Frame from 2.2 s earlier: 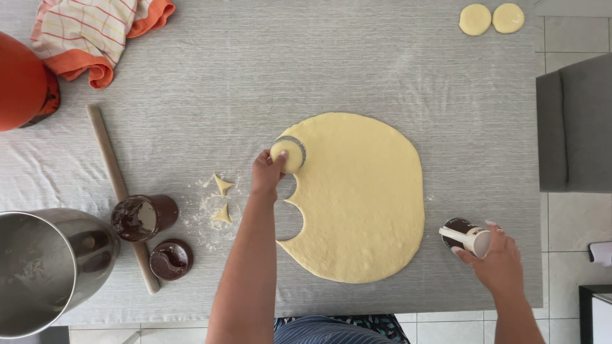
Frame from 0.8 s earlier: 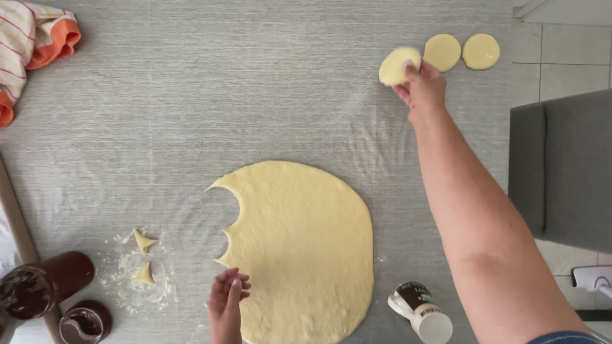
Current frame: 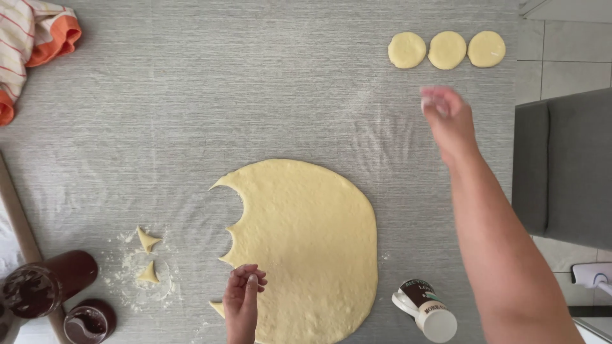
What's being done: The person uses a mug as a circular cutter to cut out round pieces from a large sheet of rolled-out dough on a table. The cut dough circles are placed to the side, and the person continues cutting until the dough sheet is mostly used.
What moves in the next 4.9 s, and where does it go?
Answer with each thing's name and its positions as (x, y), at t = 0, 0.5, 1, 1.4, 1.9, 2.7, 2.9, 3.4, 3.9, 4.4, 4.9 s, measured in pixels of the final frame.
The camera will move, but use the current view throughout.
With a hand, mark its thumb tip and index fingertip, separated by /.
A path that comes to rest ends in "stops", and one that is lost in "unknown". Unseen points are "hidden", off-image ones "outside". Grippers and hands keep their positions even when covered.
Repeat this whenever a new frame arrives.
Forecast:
brown and white coffee mug: (427, 309) (418, 305) (423, 312) (393, 293) (258, 201) (240, 187) (245, 184) stops
left hand: (252, 278)/(256, 270) (233, 274)/(242, 264) (196, 276)/(203, 258) (199, 264)/(196, 244) (206, 263)/(198, 241) (209, 262)/(200, 241) stops
right hand: (423, 101)/(421, 93) (412, 309)/(422, 280) (410, 319)/(452, 306) (379, 305)/(425, 291) (268, 223)/(264, 183) (255, 209)/(239, 169) (263, 205)/(246, 163) (257, 216)/(258, 158) (246, 200)/(255, 157) (253, 203)/(235, 170) (240, 197)/(251, 162)

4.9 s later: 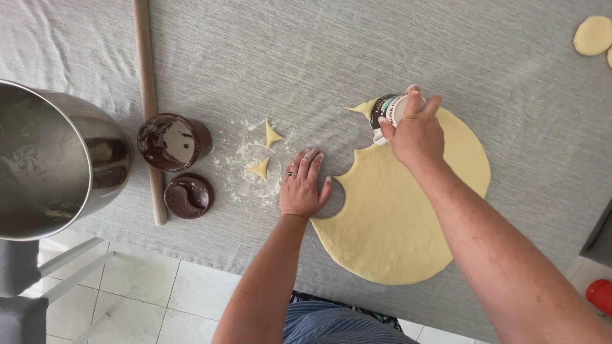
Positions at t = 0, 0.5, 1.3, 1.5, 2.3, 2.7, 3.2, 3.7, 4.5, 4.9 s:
brown and white coffee mug: (391, 113) (399, 113) (305, 113) stops
round dough piece: hidden hidden (395, 116) (395, 116) (388, 125) (390, 111) (440, 70) (534, 120) (594, 41) (556, 25)
right hand: (382, 124)/(413, 92) (392, 128)/(419, 92) (299, 138)/(298, 100) (329, 114)/(344, 76) (391, 126)/(392, 111) (392, 110)/(391, 92) (456, 67)/(452, 54) (537, 121)/(540, 112) (600, 39)/outside (566, 26)/(579, 13)

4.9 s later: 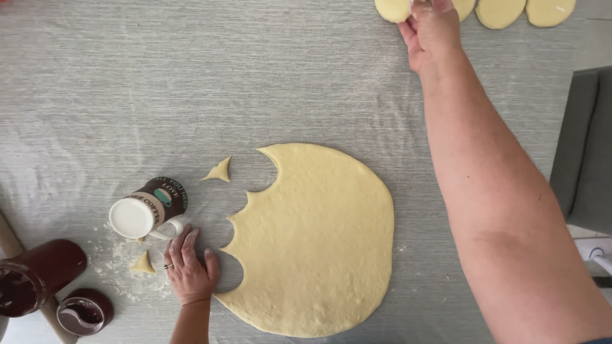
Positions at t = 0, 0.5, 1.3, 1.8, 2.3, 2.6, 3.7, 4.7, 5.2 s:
brown and white coffee mug: (148, 207) (148, 207) (148, 207) (145, 207) (233, 291) (245, 321) (241, 316) (248, 308) (241, 313)
left hand: (204, 248)/(196, 231) (204, 247)/(195, 230) (202, 251)/(197, 232) (202, 250)/(198, 233) (195, 256)/(197, 241) (193, 274)/(198, 265) (183, 295)/(187, 287) (224, 309)/(219, 299) (228, 300)/(224, 291)
right hand: (410, 2)/outside (416, 27)/(427, 1) (210, 218)/(202, 193) (151, 233)/(132, 191) (232, 320)/(239, 277) outside/(246, 313) (242, 338)/(237, 307) (260, 333)/(237, 304) (238, 334)/(238, 306)

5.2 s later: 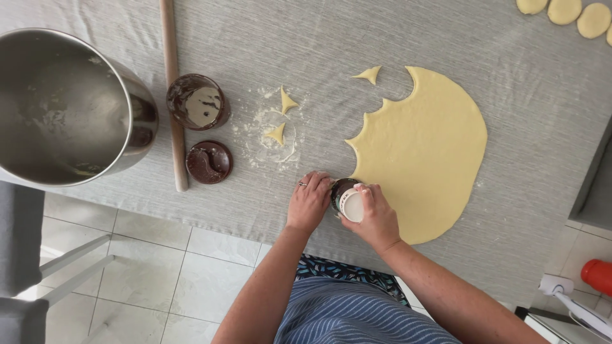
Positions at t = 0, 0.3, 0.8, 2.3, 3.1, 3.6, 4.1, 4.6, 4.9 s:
brown and white coffee mug: (349, 200) (349, 199) (371, 209) (364, 170) (324, 151) stops
round dough piece: hidden hidden (341, 196) (327, 215) (330, 209) (412, 196) (506, 116) (512, 31) (513, 33)
triangular dough scrap: hidden (330, 182) (307, 177) stops
left hand: (329, 193)/(331, 183) (328, 191)/(328, 182) (301, 184)/(307, 174) (324, 208)/(323, 207) (324, 202)/(326, 200) (398, 193)/(401, 180) (399, 187)/(404, 182) (392, 202)/(396, 197) (408, 200)/(411, 196)
right hand: (341, 218)/(357, 188) (340, 218)/(359, 186) (358, 230)/(391, 198) (355, 192)/(383, 153) (359, 174)/(361, 160) (412, 196)/(408, 189) (514, 119)/(508, 113) (520, 28)/(519, 26) (522, 29)/(525, 27)

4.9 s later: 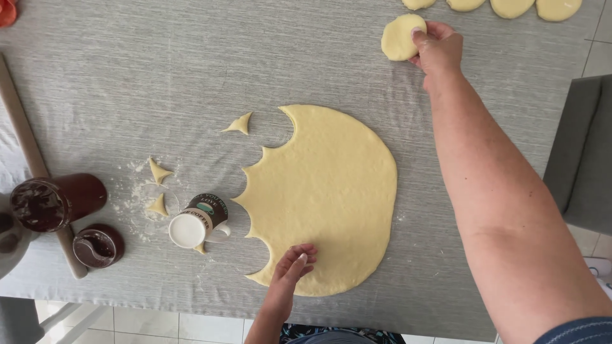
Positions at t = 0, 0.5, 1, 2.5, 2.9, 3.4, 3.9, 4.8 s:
brown and white coffee mug: (198, 221) (198, 221) (198, 221) (283, 279) (278, 282) (278, 279) (277, 278) (258, 278)
left hand: (304, 256)/(313, 248) (293, 261)/(302, 253) (254, 260)/(275, 258) (229, 273)/(241, 269) (236, 274)/(246, 269) (241, 273)/(250, 269) (257, 266)/(261, 259) (259, 265)/(262, 260)
right hand: (414, 30)/(419, 25) (425, 98)/(418, 85) (317, 228)/(308, 226) (278, 303)/(286, 269) (273, 304)/(279, 272) (272, 298)/(280, 269) (271, 299)/(276, 270) (253, 301)/(256, 293)

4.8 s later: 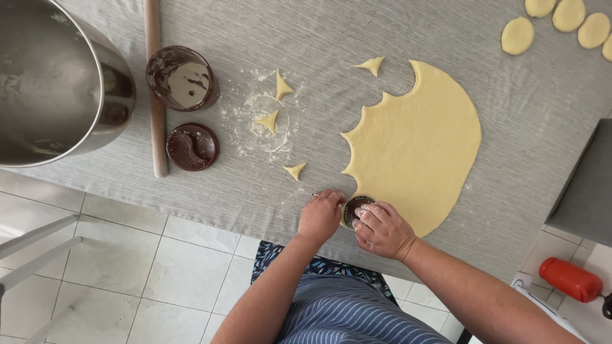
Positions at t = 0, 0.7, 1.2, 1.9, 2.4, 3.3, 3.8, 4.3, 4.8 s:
brown and white coffee mug: (360, 213) (357, 212) (359, 209) (371, 221) (443, 237) (460, 253) (465, 257) stops
round dough piece: hidden hidden hidden hidden (359, 212) (367, 218) (426, 206) (517, 118) (552, 49)
triangular dough scrap: hidden hidden hidden (319, 210) (306, 196) stops
left hand: (340, 208)/(342, 204) (337, 212)/(340, 208) (338, 222)/(337, 204) (314, 213)/(313, 203) (340, 216)/(344, 200) (364, 216)/(357, 203) (425, 209)/(423, 190) (408, 198)/(412, 195) (393, 203)/(398, 201)
right hand: (356, 232)/(358, 226) (359, 241)/(356, 233) (355, 219)/(360, 217) (366, 240)/(388, 218) (434, 250)/(470, 241) (455, 256)/(485, 252) (435, 202)/(424, 194) (531, 120)/(525, 113) (568, 49)/(562, 47)

